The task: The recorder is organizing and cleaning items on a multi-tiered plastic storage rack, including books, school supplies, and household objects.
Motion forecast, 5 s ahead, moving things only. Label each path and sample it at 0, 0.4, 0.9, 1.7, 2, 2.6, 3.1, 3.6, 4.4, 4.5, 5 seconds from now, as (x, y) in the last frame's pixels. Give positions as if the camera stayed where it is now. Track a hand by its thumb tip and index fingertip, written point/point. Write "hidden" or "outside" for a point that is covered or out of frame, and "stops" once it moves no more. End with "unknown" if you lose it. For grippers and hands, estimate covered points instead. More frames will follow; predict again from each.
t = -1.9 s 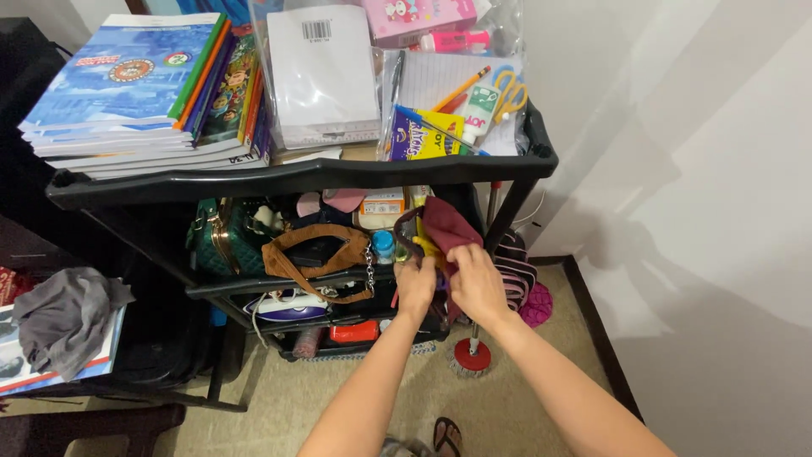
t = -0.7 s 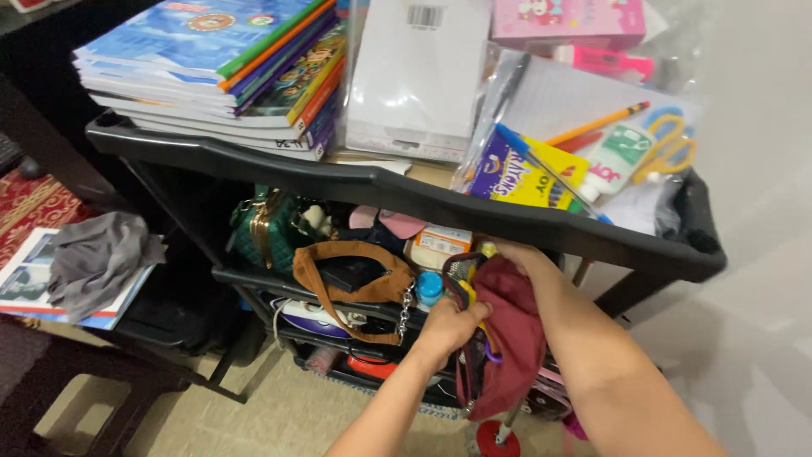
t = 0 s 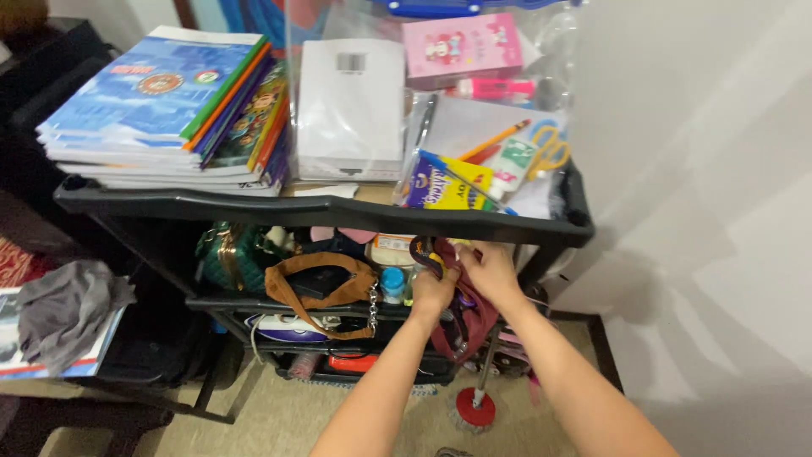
maroon zip pouch: (462, 311) (462, 323) (470, 315) (483, 273) (490, 273) (487, 277) (487, 276) (487, 287) (492, 339) stops
white and yellow packet: (462, 250) (477, 262) (465, 270) (461, 294) (460, 307) (466, 294) (466, 294) hidden hidden hidden hidden
left hand: (456, 269)/(447, 275) (458, 277)/(448, 277) (448, 292)/(440, 277) (448, 305)/(438, 297) (493, 359)/(468, 325) (473, 337)/(464, 328) (474, 342)/(467, 333) (481, 316)/(461, 307) (485, 294)/(472, 293) (488, 299)/(477, 298) (487, 332)/(475, 335)
right hand: (463, 245)/(464, 236) (479, 275)/(490, 261) (473, 300)/(472, 284) (468, 321)/(466, 312) (464, 299)/(472, 289) (482, 339)/(476, 326) (481, 321)/(479, 311) (474, 294)/(476, 290) (483, 285)/(488, 282) (488, 284)/(494, 282) (490, 259)/(480, 258)

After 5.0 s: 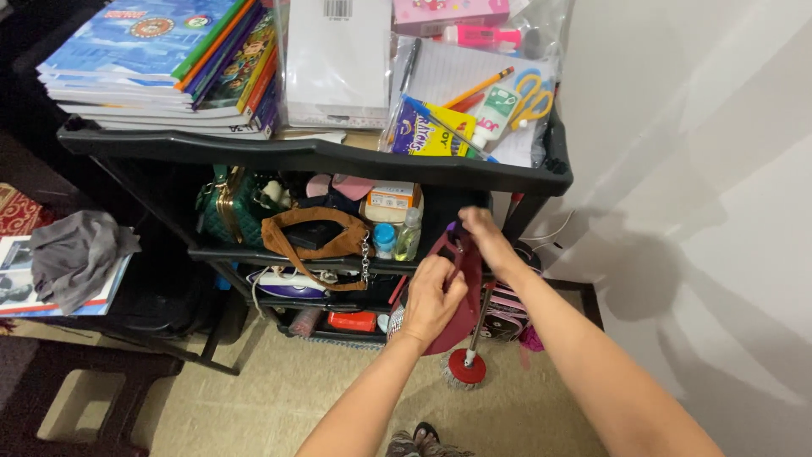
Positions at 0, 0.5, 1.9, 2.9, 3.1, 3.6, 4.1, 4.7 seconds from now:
maroon zip pouch: (462, 286) (466, 288) (472, 232) (453, 233) (473, 211) (448, 210) stops
left hand: (459, 276)/(447, 279) (453, 262)/(445, 262) (445, 182)/(442, 179) (393, 200)/(400, 197) (383, 199)/(389, 196) (247, 220)/(252, 219) (134, 278)/(138, 264) (88, 133)/(90, 125)
right hand: (469, 214)/(461, 215) (456, 229)/(463, 246) (437, 275)/(489, 218) (451, 198)/(456, 184) (418, 199)/(425, 174) (244, 237)/(240, 229) (149, 262)/(150, 255) (71, 141)/(60, 127)

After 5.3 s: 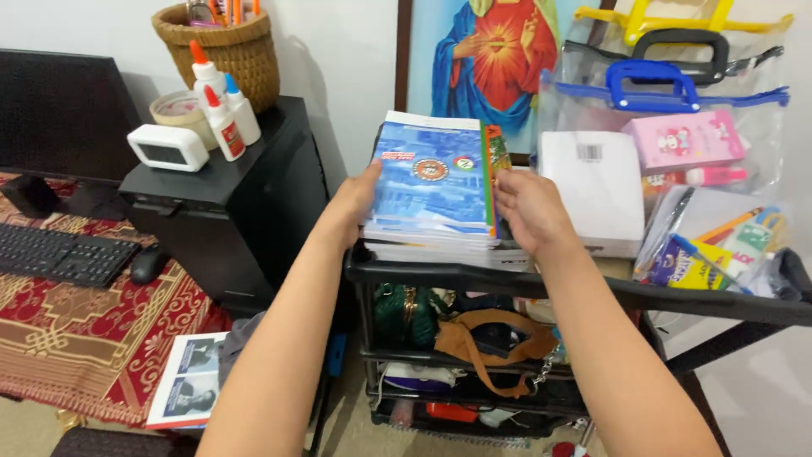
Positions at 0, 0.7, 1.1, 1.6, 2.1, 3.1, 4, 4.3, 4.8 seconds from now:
stack of blue notebooks: (431, 175) (417, 174) (383, 171) (264, 268) (247, 346) (248, 341) (174, 345) (172, 363) (158, 355)
left hand: (379, 163)/(393, 184) (385, 171)/(383, 176) (325, 201)/(326, 171) (216, 295)/(213, 245) (212, 351)/(203, 320) (201, 321)/(198, 295) (136, 327)/(154, 327) (138, 349)/(151, 351) (191, 349)/(152, 332)
right hand: (501, 173)/(493, 171) (478, 176)/(470, 176) (430, 182)/(430, 174) (287, 308)/(306, 276) (267, 367)/(282, 343) (270, 361)/(281, 338) (211, 347)/(227, 337) (216, 367)/(226, 354) (242, 356)/(254, 338)

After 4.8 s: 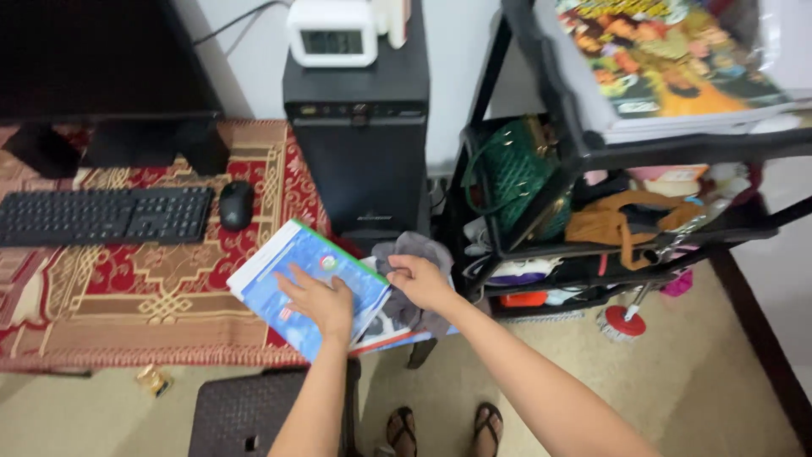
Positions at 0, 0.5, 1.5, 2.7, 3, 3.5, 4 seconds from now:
stack of blue notebooks: (308, 289) (294, 274) stops
gray cloth: (412, 273) (412, 273) (412, 273) (489, 218) (575, 154) (672, 66) outside
stack of illustrated books: (660, 57) (660, 57) (674, 18) (734, 23) stops
left hand: (335, 279)/(288, 268) (528, 175)/(525, 149) (693, 69)/(652, 20) (490, 198)/(479, 201) (606, 103)/(586, 86) (677, 105)/(603, 45) (680, 110)/(586, 44)
right hand: (390, 277)/(390, 259) (617, 163)/(605, 151) outside (551, 216)/(537, 197) (671, 131)/(574, 143) (718, 48)/outside outside

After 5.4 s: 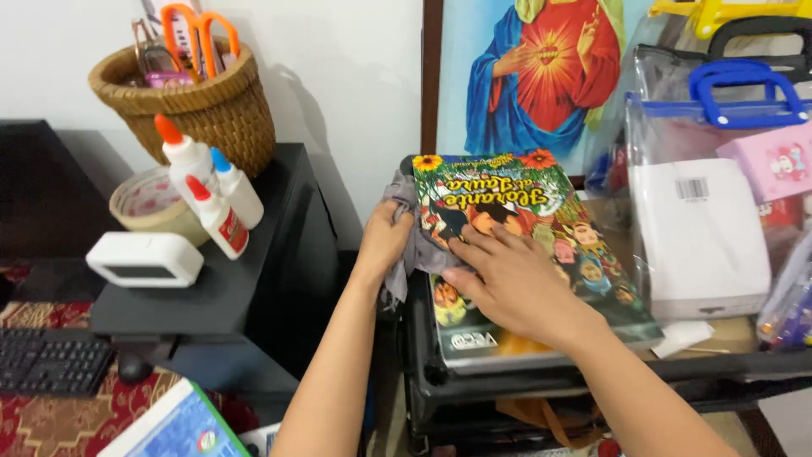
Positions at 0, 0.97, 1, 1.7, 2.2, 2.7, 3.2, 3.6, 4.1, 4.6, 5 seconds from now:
gray cloth: (409, 239) (416, 236) (417, 240) (472, 398) outside outside (729, 411) outside outside outside outside
small white sachet with red and blue print: (683, 336) (683, 336) (683, 336) (683, 336) (683, 336) (683, 336) (701, 341) (716, 345) (721, 322) (726, 300) (700, 294)
left hand: (406, 211)/(404, 202) (413, 203)/(409, 188) (412, 209)/(410, 194) (432, 324)/(424, 298) (498, 456)/(482, 407) (616, 385)/(597, 351) (609, 349)/(575, 307) (681, 319)/(684, 320) (668, 294)/(662, 293) (707, 308)/(686, 300) (700, 306)/(661, 305)
right hand: (452, 276)/(456, 240) (449, 279)/(459, 247) (450, 278)/(460, 246) (474, 255)/(485, 255) outside (567, 427)/(574, 413) (655, 406)/(660, 382) (787, 405)/outside (807, 403)/outside outside outside

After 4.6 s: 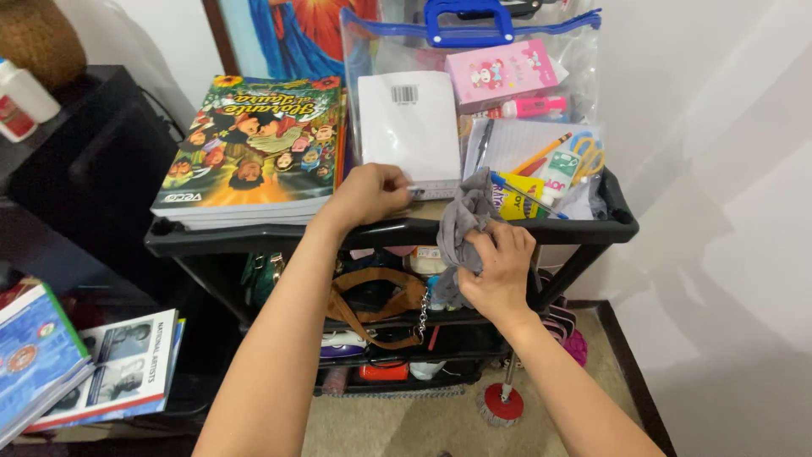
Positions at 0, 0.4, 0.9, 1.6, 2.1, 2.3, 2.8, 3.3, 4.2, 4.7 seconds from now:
gray cloth: (463, 232) (467, 231) (466, 229) (460, 237) (456, 238) (453, 238) (461, 241) (381, 225) (617, 273) (520, 237)
small white sachet with red and blue print: (414, 192) (410, 193) (401, 209) (388, 194) (390, 198) (395, 193) (428, 307) (409, 293) (445, 322) (372, 296)
left hand: (406, 201)/(402, 198) (413, 204)/(401, 210) (390, 226)/(398, 216) (389, 204)/(390, 209) (391, 209)/(391, 206) (389, 211)/(391, 203) (414, 312)/(421, 309) (392, 301)/(408, 286) (428, 339)/(433, 321) (369, 313)/(371, 301)
right hand: (468, 267)/(469, 239) (472, 264)/(470, 240) (470, 266)/(468, 240) (465, 267)/(464, 239) (462, 266)/(461, 237) (459, 267)/(458, 236) (468, 252)/(468, 224) (416, 255)/(379, 221) (648, 266)/(657, 233) (530, 275)/(518, 236)

